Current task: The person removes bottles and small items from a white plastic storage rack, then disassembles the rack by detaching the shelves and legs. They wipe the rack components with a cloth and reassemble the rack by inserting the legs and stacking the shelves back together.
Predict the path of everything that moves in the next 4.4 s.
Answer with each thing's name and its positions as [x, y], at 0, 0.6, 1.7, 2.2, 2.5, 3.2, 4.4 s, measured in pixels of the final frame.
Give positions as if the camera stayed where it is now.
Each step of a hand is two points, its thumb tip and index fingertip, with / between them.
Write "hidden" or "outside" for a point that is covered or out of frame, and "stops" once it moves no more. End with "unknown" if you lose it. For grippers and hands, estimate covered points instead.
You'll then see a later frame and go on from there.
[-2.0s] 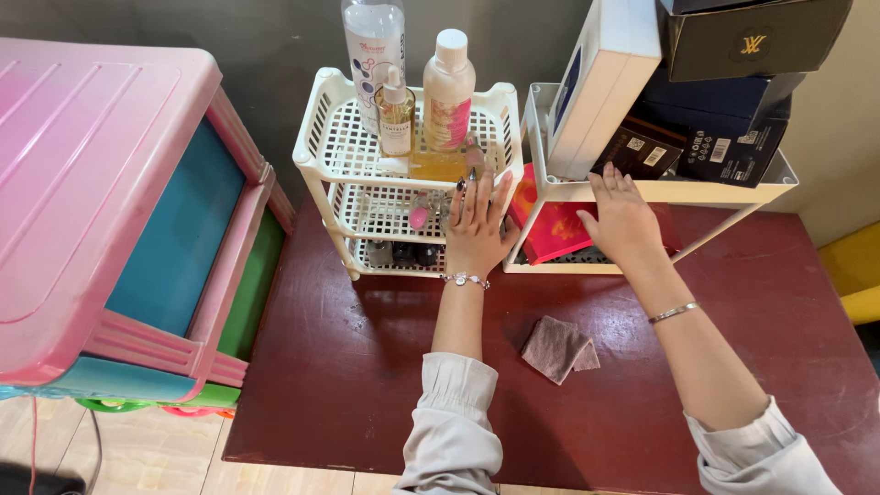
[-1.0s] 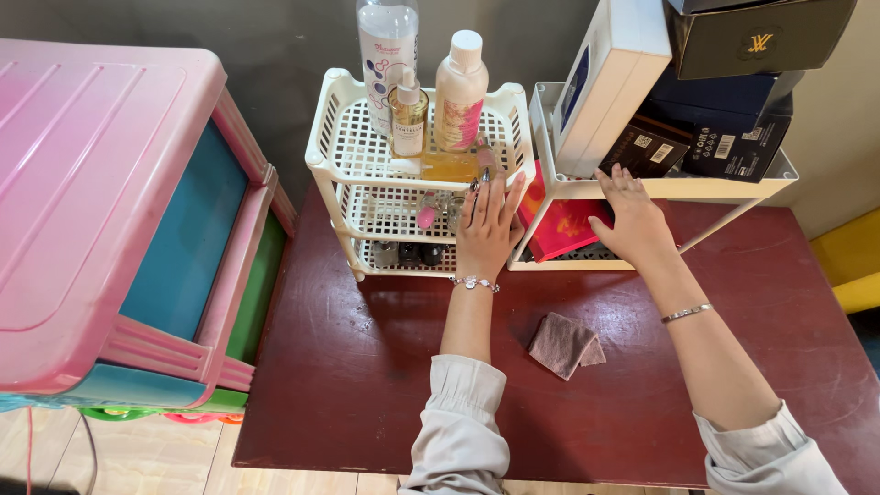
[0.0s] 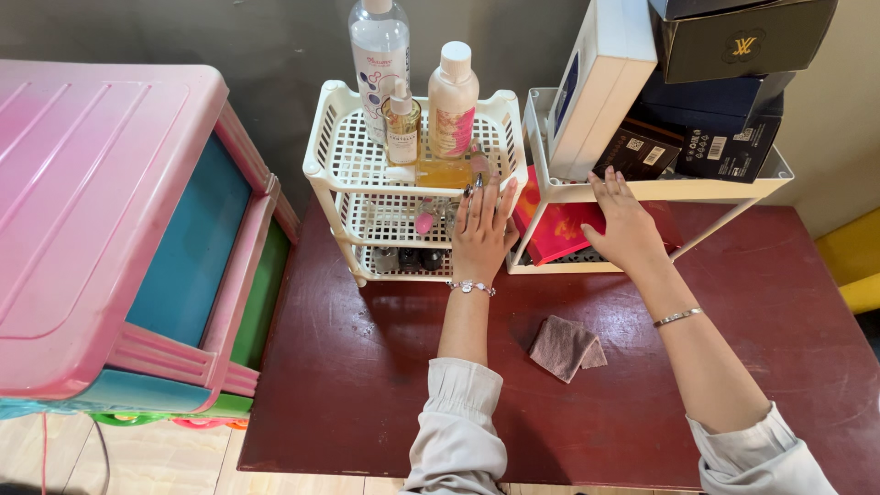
white bottle with pink label: [452, 104] [452, 104] [452, 104] [452, 104] [461, 98] [546, 109] [531, 308]
left hand: [501, 217]/[510, 180] [498, 219]/[509, 179] [506, 234]/[507, 182] [437, 157]/[432, 146] [464, 142]/[440, 96] [474, 140]/[440, 96] [522, 307]/[525, 288]
right hand: [584, 227]/[591, 173] [584, 232]/[593, 173] [533, 187]/[565, 153] [483, 122]/[506, 95] [477, 120]/[502, 76] [535, 129]/[557, 99] [531, 326]/[550, 297]

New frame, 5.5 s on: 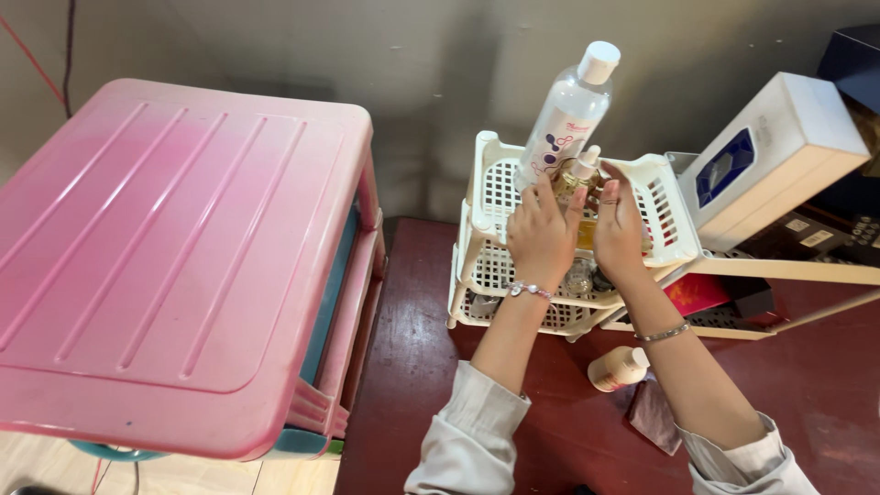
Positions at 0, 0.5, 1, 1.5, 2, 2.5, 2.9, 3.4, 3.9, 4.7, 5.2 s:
amber dropper bottle: [575, 182] [611, 169] [786, 257] [825, 396] [758, 446] [741, 450] [728, 439] stops
tall clear bottle with white cap: [568, 120] [568, 120] [568, 120] [568, 120] [568, 120] [568, 120] [568, 120] [568, 120] [568, 120] [610, 142] [832, 213]
left hand: [583, 195]/[546, 177] [611, 189]/[582, 160] [779, 293]/[751, 226] [831, 422]/[803, 372] [759, 456]/[745, 430] [733, 464]/[728, 432] [756, 432]/[769, 398] [725, 317]/[747, 267] [574, 210]/[537, 157] [578, 185]/[549, 133] [741, 246]/[746, 178]
right hand: [610, 182]/[601, 164] [629, 181]/[632, 161] [796, 301]/[816, 264] [847, 423]/[837, 394] [776, 461]/[779, 444] [759, 466]/[756, 444] [820, 423]/[832, 399] [729, 324]/[755, 282] [598, 214]/[609, 178] [562, 189]/[566, 161] [717, 232]/[745, 199]

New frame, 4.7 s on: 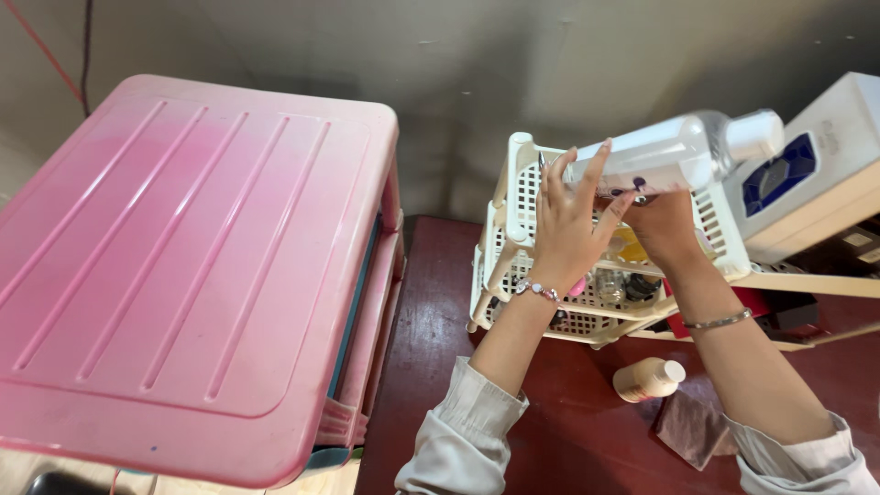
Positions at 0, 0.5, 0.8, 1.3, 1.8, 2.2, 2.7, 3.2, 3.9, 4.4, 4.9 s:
tall clear bottle with white cap: [667, 155] outside outside outside [845, 480] [870, 480] outside stops
slim yellow spray bottle: [628, 245] [628, 245] [628, 245] [628, 245] [628, 245] [628, 245] [628, 245] [634, 250] [740, 246] outside outside
left hand: [628, 199]/[599, 144] [812, 273]/[829, 203] outside outside [806, 488]/[823, 450] outside/[831, 443] [870, 298]/outside [618, 253]/[596, 232] [742, 265]/[733, 226] outside outside
right hand: [606, 200]/[611, 171] [779, 253]/[814, 219] outside outside outside/[820, 486] outside outside [693, 272]/[702, 239] [715, 268]/[730, 231] outside outside

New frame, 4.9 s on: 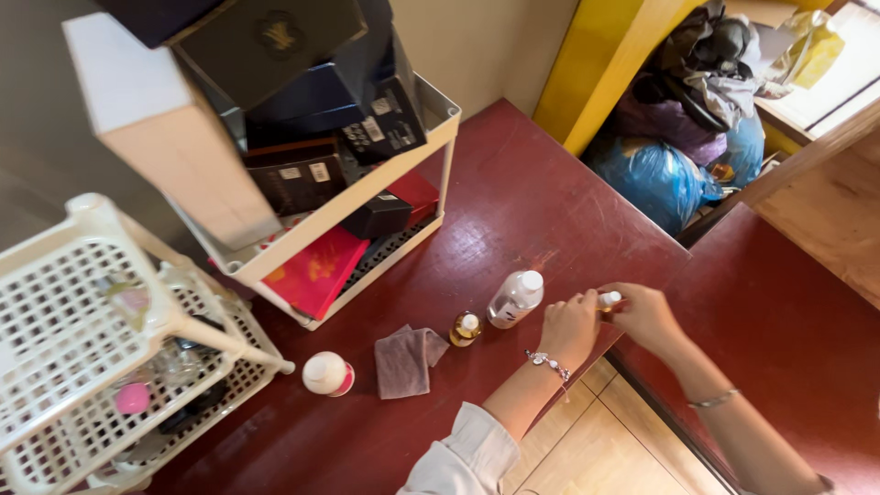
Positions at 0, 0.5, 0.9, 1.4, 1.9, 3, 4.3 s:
slim yellow spray bottle: [606, 302] [574, 306] [563, 308] [572, 311] stops
tiny dropper bottle: [126, 298] [126, 298] [126, 298] [126, 298] [126, 298] [407, 286] [463, 293]
left hand: [591, 311]/[590, 298] [563, 311]/[557, 288] [571, 316]/[567, 305] [305, 251]/[297, 254] [122, 295]/[90, 266] [396, 297]/[397, 281] [462, 290]/[458, 276]
right hand: [604, 312]/[599, 289] [575, 314]/[572, 302] [587, 318]/[598, 262] [480, 222]/[497, 207] [142, 278]/[157, 251] [423, 294]/[418, 263] [485, 320]/[490, 309]

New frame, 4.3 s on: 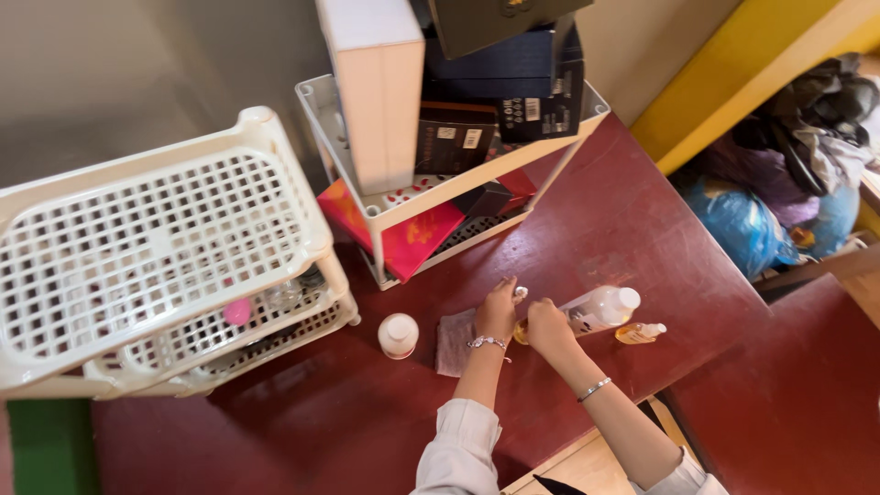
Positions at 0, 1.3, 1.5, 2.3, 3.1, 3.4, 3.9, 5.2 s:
glass perfume bottle with pink cap: [239, 311] [238, 331] [322, 343] [509, 369] [523, 373] hidden hidden [519, 363]
white perforated three-tier plastic rack: [165, 268] [165, 268] [165, 268] [165, 268] [165, 268] [165, 268] [189, 249] [206, 236]
left hand: [518, 292]/[515, 277] [252, 315]/[249, 325] [314, 349]/[286, 337] [516, 379]/[495, 368] [515, 380]/[507, 369] [335, 326]/[305, 319] [105, 312]/[86, 309] [156, 310]/[154, 311]
right hand: [528, 326]/[535, 317] [286, 364]/[278, 310] [340, 372]/[344, 326] [500, 391]/[508, 356] [526, 395]/[549, 373] [417, 363]/[427, 330] [104, 326]/[16, 286] [130, 300]/[54, 285]

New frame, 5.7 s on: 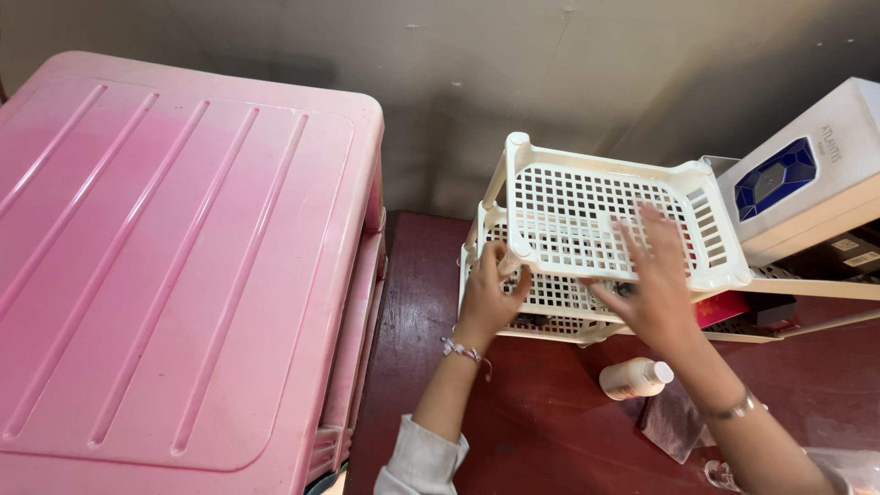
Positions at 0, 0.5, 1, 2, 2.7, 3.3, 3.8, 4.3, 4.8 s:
white perforated three-tier plastic rack: [605, 237] [600, 238] [588, 239] [587, 238] [587, 238] [567, 257] [594, 282] [537, 243] [540, 244]
left hand: [533, 268]/[514, 250] [672, 301]/[695, 273] [674, 270]/[673, 241] [669, 273]/[672, 250] [672, 276]/[674, 258] [620, 319]/[634, 304] [597, 353]/[611, 326] [674, 294]/[678, 236] [695, 287]/[697, 253]
right hand: [587, 287]/[623, 219] [678, 292]/[689, 263] [681, 266]/[678, 251] [674, 265]/[675, 257] [677, 278]/[672, 267] [598, 345]/[592, 341] [617, 397]/[615, 363] [629, 284]/[619, 261] [627, 263]/[622, 246]

